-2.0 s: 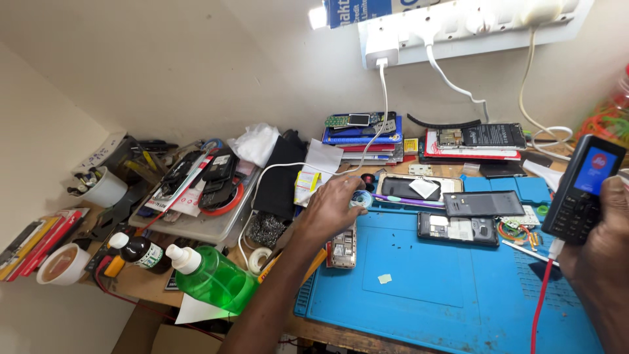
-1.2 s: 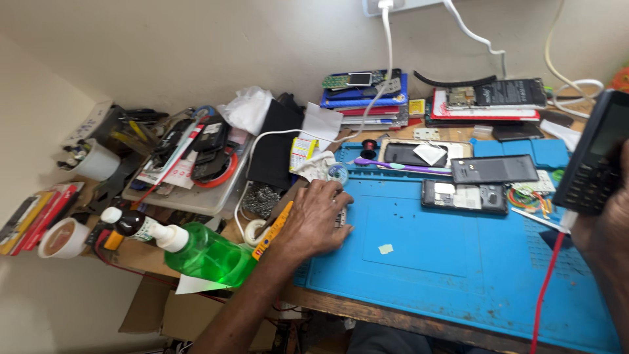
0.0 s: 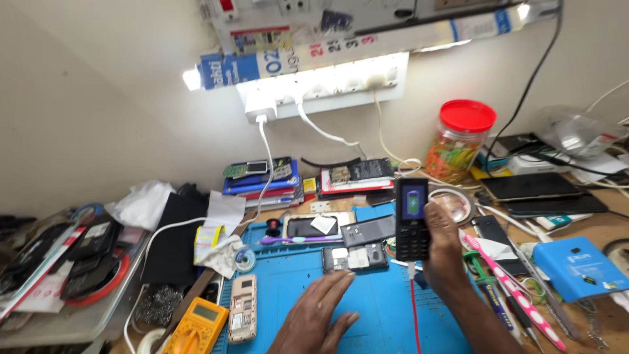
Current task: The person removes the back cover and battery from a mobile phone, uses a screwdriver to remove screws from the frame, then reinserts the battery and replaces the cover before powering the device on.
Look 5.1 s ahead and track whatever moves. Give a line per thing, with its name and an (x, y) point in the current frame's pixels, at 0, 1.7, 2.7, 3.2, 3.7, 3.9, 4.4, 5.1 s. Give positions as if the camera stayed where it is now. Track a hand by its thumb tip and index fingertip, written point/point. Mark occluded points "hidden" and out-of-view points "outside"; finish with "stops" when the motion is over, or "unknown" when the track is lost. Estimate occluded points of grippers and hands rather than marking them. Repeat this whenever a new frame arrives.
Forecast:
black keypad mobile phone: (413, 219) (327, 291) (341, 331) (349, 335) (357, 332) (357, 332) (357, 332) (352, 326)
white phone battery: hidden hidden (344, 337) (341, 339) (329, 327) stops
precision screwdriver: hidden hidden hidden hidden (368, 273) (316, 258) (308, 261) (341, 281)
red charging cable: (415, 315) outside outside hidden hidden hidden hidden hidden
left hand: (356, 315)/(349, 276) (330, 311)/(338, 271) outside/(362, 303) outside/(361, 310) outside/(292, 315) outside/(275, 332) (287, 350)/(276, 330) (315, 353)/(295, 293)
right hand: (433, 208)/(417, 210) outside (509, 311)/(507, 298) (523, 283)/(521, 247) (365, 285)/(383, 230) (312, 270)/(321, 223) (304, 273)/(309, 233) (336, 293)/(351, 250)

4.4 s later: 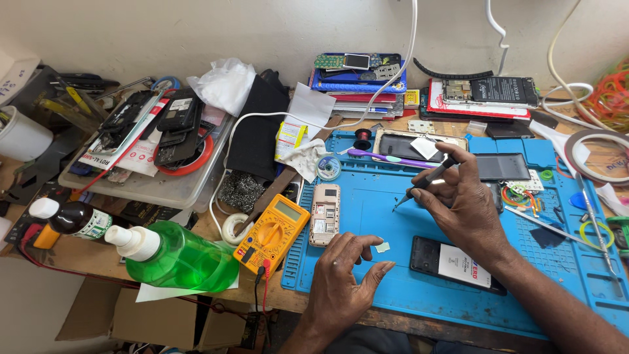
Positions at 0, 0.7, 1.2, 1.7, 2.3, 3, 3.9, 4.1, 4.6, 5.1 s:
black keypad mobile phone: (457, 265) (455, 259) (457, 258) (455, 257) (455, 257) (440, 255) (444, 247) (443, 249) (446, 243) (449, 247)
precision screwdriver: (428, 180) (469, 212) (468, 211) (467, 209) (468, 212) (431, 211) (429, 210) (430, 209) (430, 198) (438, 200)
left hand: (391, 266)/(379, 242) (416, 276)/(403, 211) (414, 272)/(404, 215) (414, 275)/(406, 211) (415, 273)/(407, 212) (416, 269)/(407, 207) (418, 264)/(403, 206) (418, 263)/(403, 206) (416, 264)/(400, 211) (418, 264)/(397, 214)
right hand: (418, 192)/(440, 147) (458, 223)/(497, 179) (457, 223)/(491, 182) (459, 218)/(495, 178) (458, 224)/(496, 183) (427, 231)/(430, 183) (427, 216)/(426, 180) (426, 217)/(424, 181) (424, 218)/(423, 174) (433, 210)/(438, 166)

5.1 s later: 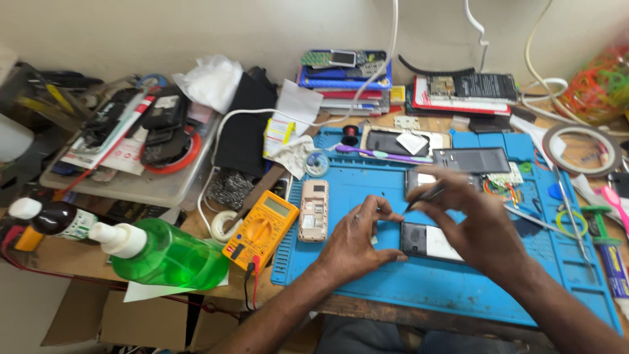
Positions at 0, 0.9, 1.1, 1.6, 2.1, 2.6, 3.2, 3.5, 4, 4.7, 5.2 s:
precision screwdriver: (425, 196) (447, 193) (456, 221) (455, 223) (459, 225) (432, 239) (425, 240) (425, 240) (409, 234) (408, 234) (424, 227)
left hand: (406, 259)/(386, 211) (381, 232)/(379, 211) (392, 250)/(393, 217) (395, 256)/(395, 221) (397, 259)/(399, 223) (401, 258)/(405, 219) (401, 258)/(405, 220) (401, 258)/(405, 220) (399, 257)/(402, 220) (399, 256)/(402, 221) (398, 259)/(407, 222)
right hand: (420, 206)/(425, 162) (434, 207)/(459, 161) (449, 230)/(474, 186) (450, 232)/(473, 191) (452, 234)/(477, 196) (426, 254)/(436, 215) (422, 257)/(424, 221) (423, 256)/(424, 218) (411, 251)/(410, 213) (408, 245)/(403, 207) (409, 244)/(410, 205)

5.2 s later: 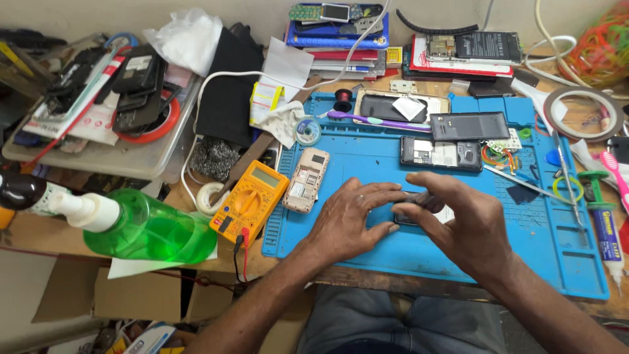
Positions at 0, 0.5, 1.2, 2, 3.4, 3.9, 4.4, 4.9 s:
precision screwdriver: (423, 202) (412, 208) (439, 137) (435, 143) (554, 191) (551, 191) (533, 194) (521, 175)
left hand: (393, 235)/(404, 197) (397, 230)/(402, 195) (392, 236)/(397, 202) (399, 216)/(383, 194) (443, 239)/(445, 195) (442, 239)/(443, 196) (442, 238)/(443, 196) (434, 235)/(441, 194)
right hand: (407, 220)/(408, 179) (405, 223)/(404, 187) (424, 149)/(448, 104) (427, 147)/(450, 103) (544, 191)/(593, 160) (539, 194)/(588, 160) (515, 201)/(552, 163) (492, 190)/(511, 149)

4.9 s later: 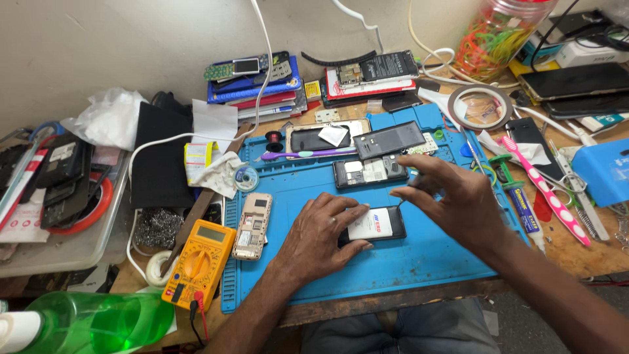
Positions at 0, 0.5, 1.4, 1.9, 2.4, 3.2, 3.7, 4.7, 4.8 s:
black keypad mobile phone: (369, 225) (367, 227) (365, 222) (355, 235) (355, 235) (362, 223) stops
precision screwdriver: (416, 183) (416, 184) (412, 178) (352, 169) (343, 177) (464, 214) (458, 214) (422, 222) (426, 221)
left hand: (367, 251)/(365, 210) (366, 250)/(372, 219) (364, 246)/(371, 216) (297, 249)/(294, 226) (293, 245)/(289, 230) (341, 248)/(335, 206) stops
right hand: (399, 200)/(400, 162) (402, 202)/(404, 161) (402, 196)/(406, 152) (351, 181)/(356, 140) (339, 186)/(342, 146) (455, 218)/(491, 183) (450, 219)/(483, 183) (420, 237)/(425, 200) (423, 237)/(431, 198)

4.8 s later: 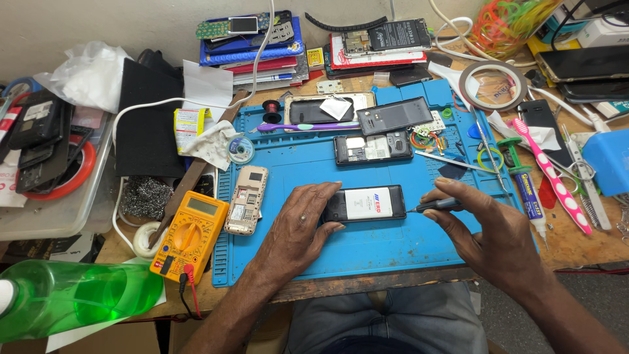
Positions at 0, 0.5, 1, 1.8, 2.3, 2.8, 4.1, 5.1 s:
black keypad mobile phone: (364, 204) (364, 203) (363, 204) (363, 207) (362, 201) (363, 207) (348, 194) (340, 215)
precision screwdriver: (436, 205) (438, 205) (441, 201) (422, 202) (417, 199) (448, 192) hidden (436, 163)
beige phone with open back: (247, 200) (247, 200) (247, 200) (247, 200) (247, 200) (247, 200) (247, 200) (242, 171)
left hand: (340, 231)/(338, 185) (340, 230)/(338, 184) (341, 229)/(337, 184) (341, 227)/(338, 182) (340, 228)/(337, 183) (340, 232)/(337, 184) (300, 145)/(346, 141) (248, 194)/(229, 154)
right hand: (431, 221)/(445, 180) (429, 220)/(447, 181) (418, 211)/(429, 173) (416, 209)/(422, 169) (410, 208)/(412, 166) (436, 203)/(473, 146) (386, 220)/(375, 195) (440, 177)/(451, 124)

